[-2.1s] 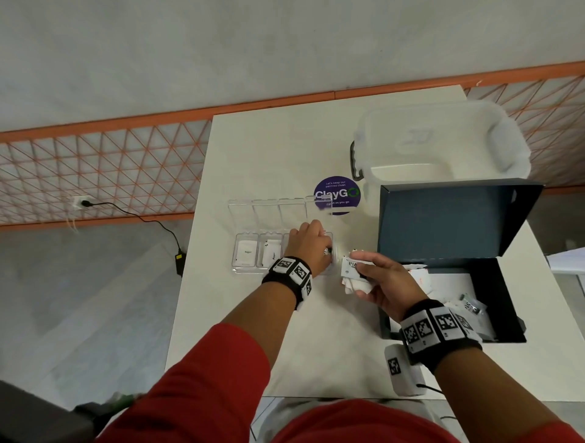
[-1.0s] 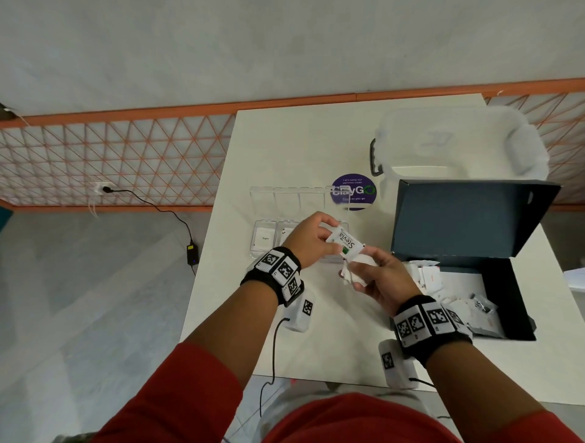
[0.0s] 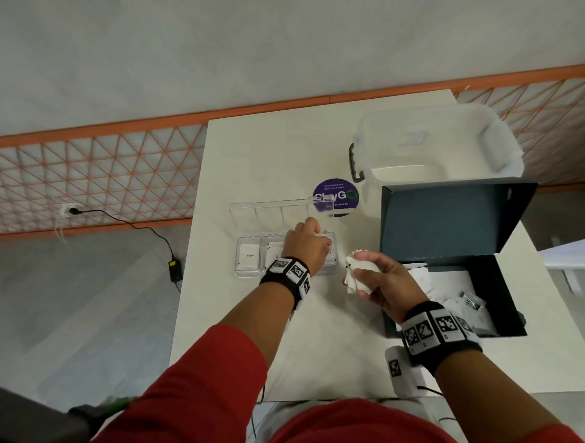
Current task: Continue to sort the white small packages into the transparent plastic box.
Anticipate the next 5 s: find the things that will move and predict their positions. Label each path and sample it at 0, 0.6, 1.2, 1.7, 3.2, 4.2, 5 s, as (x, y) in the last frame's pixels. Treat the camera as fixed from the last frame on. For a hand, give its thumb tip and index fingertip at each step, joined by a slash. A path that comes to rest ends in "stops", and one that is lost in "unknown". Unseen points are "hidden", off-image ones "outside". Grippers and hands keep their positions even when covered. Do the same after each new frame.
stack of small white packets: (360, 273) (350, 273) (321, 276) (308, 274) (294, 270) (309, 273) (317, 269)
small white packet: hidden hidden (315, 264) (279, 259) (267, 256) (268, 250) (270, 256)
left hand: (328, 245)/(329, 244) (314, 238)/(314, 230) (308, 271)/(313, 244) (276, 263)/(283, 242) (262, 248)/(266, 246) (258, 245)/(276, 230) (274, 249)/(277, 249)
right hand: (352, 272)/(352, 257) (344, 276)/(345, 249) (319, 281)/(318, 254) (304, 279)/(301, 254) (295, 276)/(287, 252) (306, 271)/(304, 255) (314, 267)/(312, 251)

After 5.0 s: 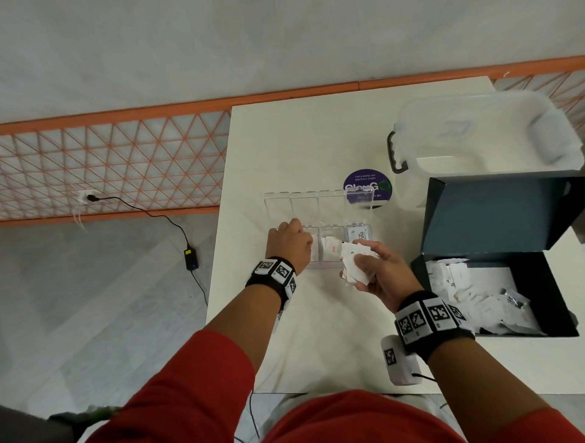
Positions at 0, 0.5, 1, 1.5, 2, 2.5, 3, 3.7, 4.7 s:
stack of small white packets: (356, 262) (348, 265) (346, 273) (347, 268) (349, 266) (348, 271) (350, 277) (369, 273) (378, 260)
small white packet: hidden hidden (327, 244) (309, 242) (309, 245) (309, 243) hidden hidden hidden
white packet with red print: hidden hidden hidden hidden hidden hidden (349, 265) (328, 249) (336, 245)
left hand: (308, 241)/(310, 241) (315, 236)/(316, 231) (313, 249)/(322, 238) (299, 238)/(301, 242) (300, 244)/(301, 238) (304, 245)/(309, 238) (343, 265)/(343, 249) (321, 245)/(325, 238) (339, 239)/(342, 241)
right hand: (354, 260)/(351, 244) (353, 276)/(342, 249) (352, 281)/(340, 255) (351, 276)/(340, 251) (352, 275)/(343, 251) (349, 276)/(342, 259) (354, 277)/(343, 253) (366, 282)/(362, 250) (374, 269)/(373, 241)

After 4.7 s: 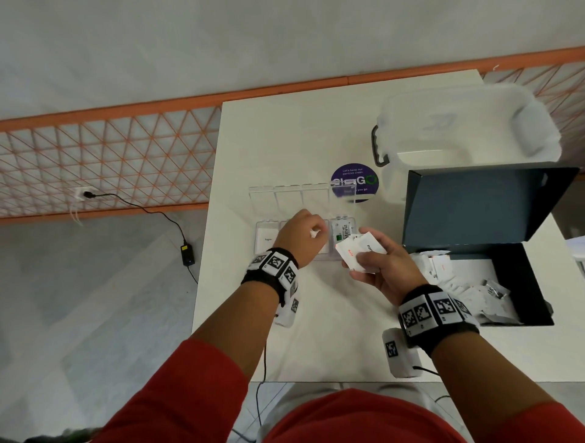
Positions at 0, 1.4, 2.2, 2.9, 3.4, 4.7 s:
stack of small white packets: (359, 251) (369, 247) (366, 244) (355, 256) (348, 256) (350, 254)
small white packet: hidden hidden (369, 238) (328, 246) (290, 235) (294, 240)
left hand: (322, 231)/(325, 233) (313, 233)/(316, 235) (324, 250)/(320, 238) (322, 243)/(326, 234) (282, 234)/(288, 225) (285, 234)/(291, 218)
right hand: (355, 261)/(355, 233) (362, 245)/(363, 229) (355, 247)/(357, 229) (344, 261)/(345, 238) (339, 259)/(339, 238) (341, 257)/(343, 235)

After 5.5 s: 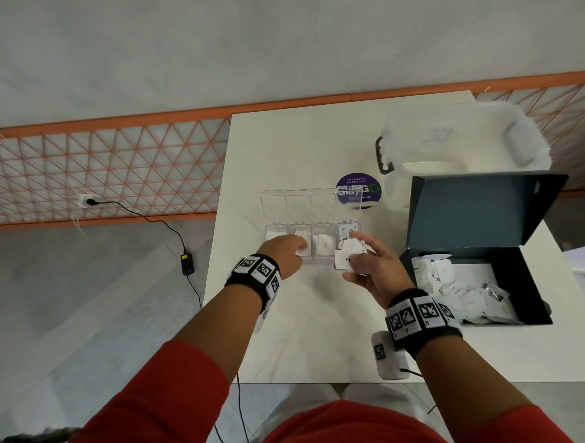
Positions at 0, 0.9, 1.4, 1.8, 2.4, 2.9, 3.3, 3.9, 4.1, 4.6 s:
stack of small white packets: (350, 254) (356, 245) (364, 244) (363, 241) (353, 246) (359, 248) (366, 248) (370, 246) (367, 247) (357, 244)
small white packet: hidden (332, 252) (303, 241) (305, 241) hidden hidden hidden hidden hidden hidden
white packet with red print: hidden hidden hidden hidden (340, 247) (334, 247) (324, 236) (330, 246) hidden hidden
small white packet: hidden hidden hidden hidden hidden hidden (356, 250) (359, 247) (357, 248) (337, 243)
left hand: (295, 255)/(304, 245) (324, 251)/(327, 245) (297, 241)/(305, 229) (299, 236)/(302, 233) (330, 244)/(328, 230) (332, 251)/(338, 232) (317, 231)/(322, 226) (326, 240)/(329, 241) (328, 232)/(331, 232) (334, 242)/(332, 236)
right hand: (349, 261)/(347, 237) (343, 250)/(351, 231) (350, 248)/(357, 229) (350, 245)/(356, 225) (342, 253)/(348, 229) (342, 262)/(350, 236) (353, 259)/(360, 236) (357, 257)/(365, 234) (355, 258)/(362, 235) (348, 254)/(348, 235)

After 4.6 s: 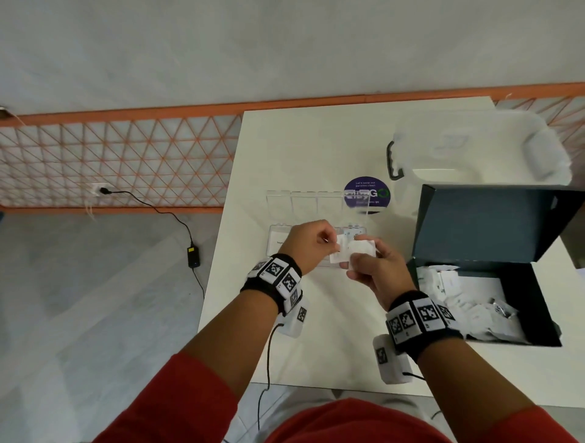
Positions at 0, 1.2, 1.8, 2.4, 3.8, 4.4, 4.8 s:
stack of small white packets: (361, 250) (354, 253) (357, 243) (336, 245) hidden hidden hidden
small white packet: (341, 248) (309, 245) hidden hidden hidden hidden hidden
small white packet: hidden hidden (331, 241) (299, 238) (283, 245) hidden hidden
small white packet: hidden hidden hidden hidden (341, 257) (320, 241) (301, 240)
left hand: (338, 247)/(336, 240) (308, 235)/(311, 236) (330, 245)/(337, 222) (299, 244)/(302, 230) (280, 244)/(289, 240) (315, 243)/(318, 238) (293, 237)/(297, 230)
right hand: (351, 260)/(353, 240) (356, 251)/(357, 238) (347, 252)/(352, 232) (328, 251)/(333, 238) (344, 265)/(341, 249) (325, 254)/(330, 247) (330, 258)/(335, 250)

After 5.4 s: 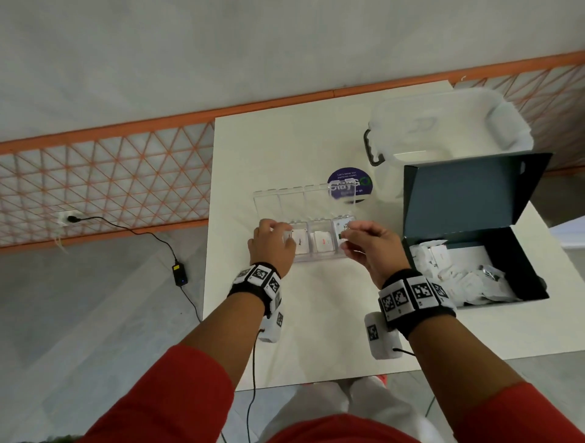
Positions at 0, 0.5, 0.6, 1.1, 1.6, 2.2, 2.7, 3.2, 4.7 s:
handful of small white packets: hidden hidden hidden hidden hidden hidden hidden (440, 279) (391, 256)
left hand: (289, 238)/(290, 228) (410, 270)/(398, 238) (432, 290)/(413, 241) (439, 304)/(410, 247) (440, 304)/(408, 247) (440, 303)/(407, 246) (439, 302)/(408, 247) (440, 302)/(408, 248) (370, 234)/(370, 236)
right hand: (345, 236)/(349, 228) (425, 224)/(424, 223) (441, 237)/(441, 236) (411, 256)/(426, 256) (429, 265)/(430, 257) (467, 261)/(442, 254) (475, 290)/(477, 279) (423, 288)/(416, 276) (373, 231)/(375, 240)

